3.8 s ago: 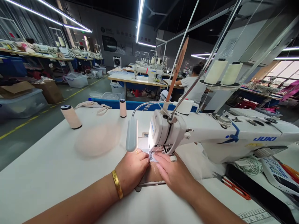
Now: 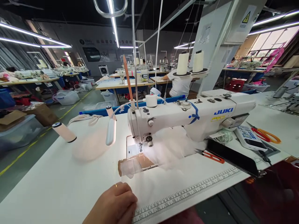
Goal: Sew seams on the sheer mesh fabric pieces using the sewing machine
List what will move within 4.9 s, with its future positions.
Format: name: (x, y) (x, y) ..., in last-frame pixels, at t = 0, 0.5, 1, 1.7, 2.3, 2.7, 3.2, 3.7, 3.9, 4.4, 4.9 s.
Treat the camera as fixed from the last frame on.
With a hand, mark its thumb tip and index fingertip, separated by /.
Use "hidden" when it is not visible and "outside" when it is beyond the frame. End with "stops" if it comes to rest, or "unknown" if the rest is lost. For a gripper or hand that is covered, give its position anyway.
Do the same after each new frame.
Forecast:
sheer pale mesh fabric piece: (134, 169) (135, 178) (133, 185) (127, 184) (139, 173) (139, 171) (140, 170) (139, 172) stops
left hand: (135, 200)/(135, 212) (124, 178)/(127, 177) (138, 176)/(134, 190) (115, 189)/(113, 202) (139, 167)/(129, 170) (138, 162)/(135, 167) (140, 161)/(134, 168) (139, 161)/(133, 165) (139, 161)/(135, 162) (138, 163)/(132, 166) (138, 163)/(132, 167)

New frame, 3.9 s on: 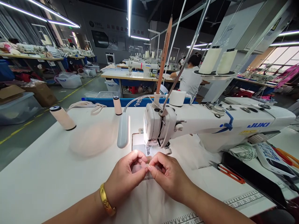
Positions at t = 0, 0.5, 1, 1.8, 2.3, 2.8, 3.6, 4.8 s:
sheer pale mesh fabric piece: (150, 182) (150, 183) (150, 183) (150, 184) (151, 183) (151, 183) (151, 171) (150, 159)
left hand: (151, 167)/(144, 167) (149, 170)/(140, 171) (149, 170)/(141, 172) (148, 171)/(139, 172) (150, 170)/(143, 173) (144, 162)/(146, 167) (146, 163)/(148, 167) (140, 164)/(143, 166)
right hand: (149, 167)/(154, 172) (149, 168)/(154, 173) (150, 169)/(154, 173) (149, 169)/(153, 174) (151, 169)/(155, 173) (154, 161)/(154, 165) (157, 158)/(151, 162) (158, 160)/(154, 164)

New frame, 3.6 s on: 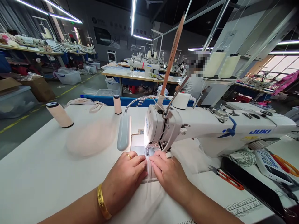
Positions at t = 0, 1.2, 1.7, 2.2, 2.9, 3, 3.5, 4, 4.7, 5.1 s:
sheer pale mesh fabric piece: (149, 174) (149, 162) (149, 160) (148, 175) (148, 169) (148, 169) (148, 166) (149, 165) (149, 162) (148, 158)
left hand: (145, 166)/(147, 169) (138, 167)/(142, 168) (144, 160)/(142, 168) (144, 171)/(143, 180) (143, 162)/(146, 166) (143, 163)/(147, 166) (142, 162)/(148, 167) (141, 167)/(148, 172) (140, 164)/(147, 170) (140, 157)/(145, 164)
right hand: (156, 161)/(150, 164) (157, 163)/(153, 167) (159, 157)/(153, 160) (155, 180)/(159, 189) (157, 171)/(155, 176) (158, 168)/(153, 173) (157, 165)/(153, 172) (162, 169)/(160, 177) (161, 167)/(155, 174) (161, 163)/(153, 165)

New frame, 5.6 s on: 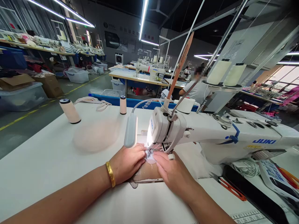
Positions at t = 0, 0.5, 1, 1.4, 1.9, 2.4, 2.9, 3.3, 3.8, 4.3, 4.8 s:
sheer pale mesh fabric piece: (150, 156) (149, 170) (151, 171) (151, 166) (150, 164) (150, 158) (150, 155) (149, 152) (143, 158) (132, 177) (137, 173)
left hand: (144, 157)/(147, 158) (145, 173)/(140, 175) (145, 169)/(145, 176) (143, 160)/(146, 165) (142, 173)/(149, 182) (142, 162)/(148, 169) (142, 159)/(147, 166) (143, 156)/(146, 158) (139, 154)/(135, 164) (128, 163)/(126, 166) (139, 158)/(138, 158)
right hand: (162, 162)/(153, 159) (158, 172)/(151, 175) (161, 171)/(153, 177) (165, 170)/(153, 169) (161, 172)/(154, 179) (162, 169)/(152, 170) (163, 167)/(150, 162) (163, 163)/(151, 155) (162, 166)/(153, 166) (138, 188)/(130, 184) (152, 175)/(150, 182)

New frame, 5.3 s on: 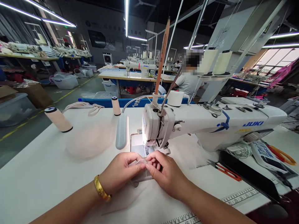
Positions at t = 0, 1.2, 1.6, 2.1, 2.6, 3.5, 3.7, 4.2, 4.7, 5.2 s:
sheer pale mesh fabric piece: (142, 172) (143, 173) (142, 173) (142, 174) (141, 174) (147, 174) (147, 172) (147, 167) (148, 165) (146, 165)
left hand: (146, 165)/(143, 172) (148, 168)/(145, 169) (148, 165)/(147, 164) (147, 165)/(144, 171) (149, 167)/(144, 169) (142, 164)/(144, 175) (141, 164)/(144, 174) (142, 162)/(145, 169) (142, 160)/(149, 164) (137, 170)/(141, 178)
right hand: (148, 166)/(147, 165) (150, 164)/(152, 170) (151, 164)/(152, 169) (150, 164)/(150, 168) (150, 162)/(149, 168) (151, 158)/(151, 163) (152, 161)/(149, 166) (157, 159)/(150, 162) (157, 157)/(152, 162) (155, 165)/(154, 175)

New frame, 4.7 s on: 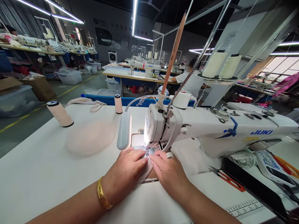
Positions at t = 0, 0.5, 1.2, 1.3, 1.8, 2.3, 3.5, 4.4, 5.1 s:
sheer pale mesh fabric piece: (148, 167) (146, 167) (148, 166) (148, 165) (148, 161) (147, 157) (150, 164) (151, 166) (149, 157)
left hand: (142, 161)/(149, 166) (137, 171)/(140, 180) (141, 170)/(146, 181) (140, 168)/(145, 179) (141, 166)/(145, 174) (142, 161)/(146, 166) (141, 159)/(132, 169) (143, 167)/(147, 170) (143, 163)/(147, 169)
right hand: (157, 159)/(152, 164) (155, 168)/(154, 178) (158, 168)/(159, 179) (158, 167)/(158, 178) (159, 166)/(150, 170) (157, 163)/(148, 165) (168, 158)/(157, 158) (162, 167)/(155, 175) (154, 169)/(152, 175)

